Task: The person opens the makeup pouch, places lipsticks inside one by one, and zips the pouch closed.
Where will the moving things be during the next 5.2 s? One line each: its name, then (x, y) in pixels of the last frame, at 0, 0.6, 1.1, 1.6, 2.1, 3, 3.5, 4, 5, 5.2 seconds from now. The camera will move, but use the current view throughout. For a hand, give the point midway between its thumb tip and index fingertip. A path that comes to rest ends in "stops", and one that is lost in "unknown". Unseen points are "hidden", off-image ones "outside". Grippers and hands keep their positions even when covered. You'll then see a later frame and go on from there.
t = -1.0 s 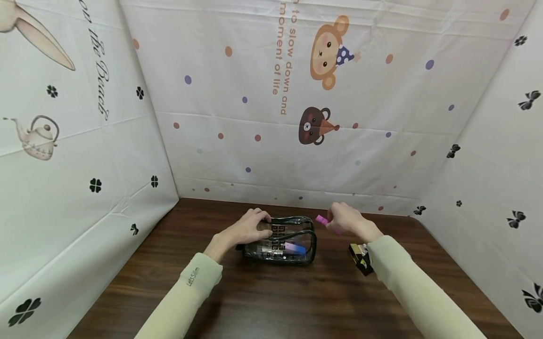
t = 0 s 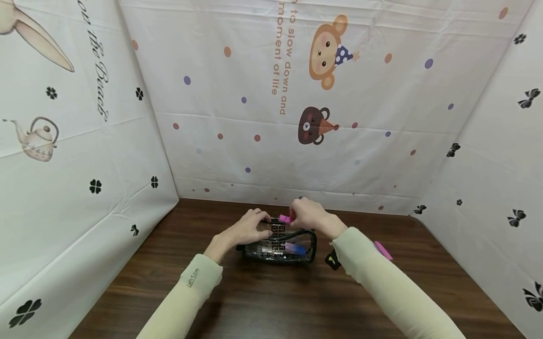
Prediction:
short magenta lipstick: (288, 220) (275, 231) (284, 256) stops
black and gold lipstick: (356, 254) (356, 254) (356, 254) (356, 254) (355, 255) (344, 251) (339, 234) (333, 227) (312, 216) (306, 216)
right hand: (294, 226) (281, 234) (313, 217) (356, 250) (361, 257) (353, 251) (347, 237) (342, 231) (319, 222) (313, 222)

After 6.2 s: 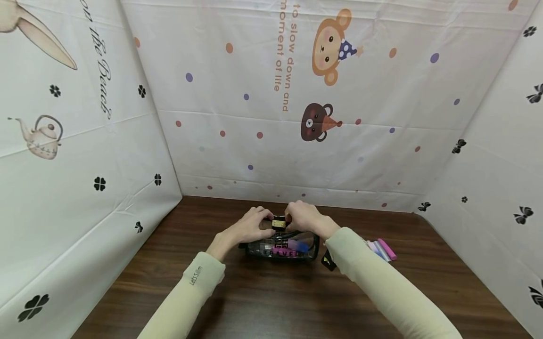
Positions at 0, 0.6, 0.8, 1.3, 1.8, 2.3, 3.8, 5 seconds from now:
black and gold lipstick: (281, 224) (277, 245) stops
clear lip gloss with silver cap: (367, 252) (367, 252) (367, 252) (367, 252) (364, 250) (357, 250) (330, 214) (289, 218)
right hand: (289, 231) (288, 228) (304, 216) (357, 238) (368, 250) (368, 255) (339, 222) (296, 224)

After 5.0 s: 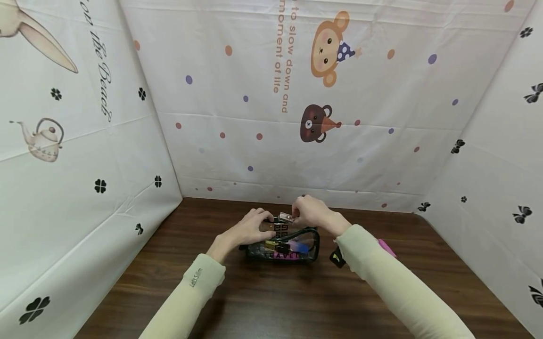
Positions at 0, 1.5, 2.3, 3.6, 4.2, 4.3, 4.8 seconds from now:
clear lip gloss with silver cap: (288, 218) (300, 243) stops
pink and blue gradient tube: (376, 255) (376, 255) (372, 254) (347, 228) (326, 219) (321, 219) (299, 218)
right hand: (295, 225) (354, 237) (375, 251) (353, 233) (331, 222) (327, 221) (307, 222)

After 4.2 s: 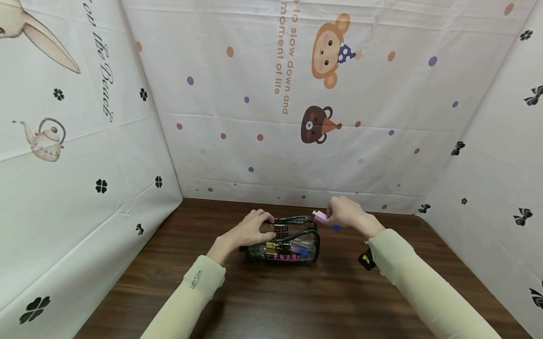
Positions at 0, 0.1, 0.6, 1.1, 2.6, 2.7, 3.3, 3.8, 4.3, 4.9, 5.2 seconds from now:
pink and blue gradient tube: (327, 220) (322, 220) (299, 218) (286, 225) (287, 245) stops
long pink tube: hidden hidden hidden (387, 251) (387, 251) (387, 251) (387, 251) (387, 250) (387, 243) (368, 224) (362, 221)
right hand: (331, 223) (327, 222) (308, 223) (293, 230) (356, 226) (367, 231) (390, 244) (400, 253) (394, 246) (375, 232) (369, 229)

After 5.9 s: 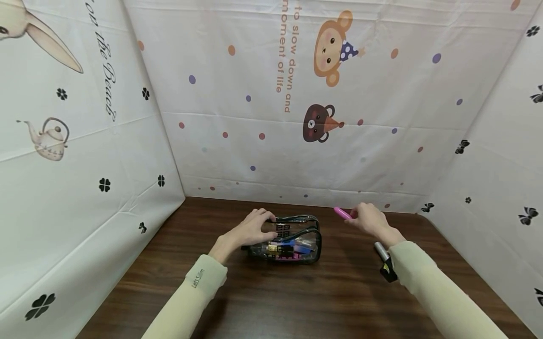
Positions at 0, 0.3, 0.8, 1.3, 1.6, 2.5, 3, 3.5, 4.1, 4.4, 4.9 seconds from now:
long pink tube: (345, 215) (341, 212) (328, 210) (312, 213) (301, 216) (272, 246) stops
silver lipstick tube: (382, 252) (382, 252) (382, 252) (382, 252) (382, 252) (382, 252) (382, 252) (382, 252) (382, 253) (380, 253) (369, 241)
right hand: (352, 222) (346, 219) (334, 216) (318, 220) (308, 223) (286, 232) (321, 214) (364, 238) (388, 256) (386, 256) (377, 246)

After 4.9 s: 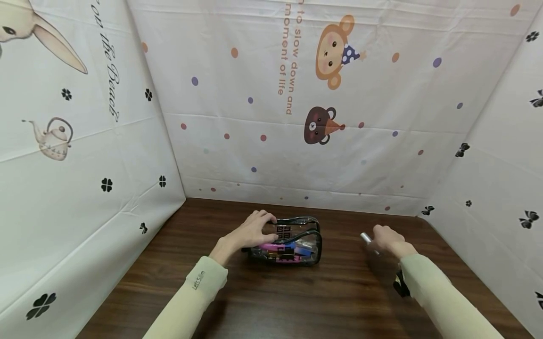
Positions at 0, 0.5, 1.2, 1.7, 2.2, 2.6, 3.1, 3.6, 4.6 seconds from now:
silver lipstick tube: (370, 243) (362, 237) (349, 225) (339, 218) (324, 215) (309, 217) (299, 221) (302, 250) (302, 250)
right hand: (378, 248) (369, 245) (355, 233) (346, 226) (329, 222) (316, 224) (305, 228) (304, 226) (329, 245)

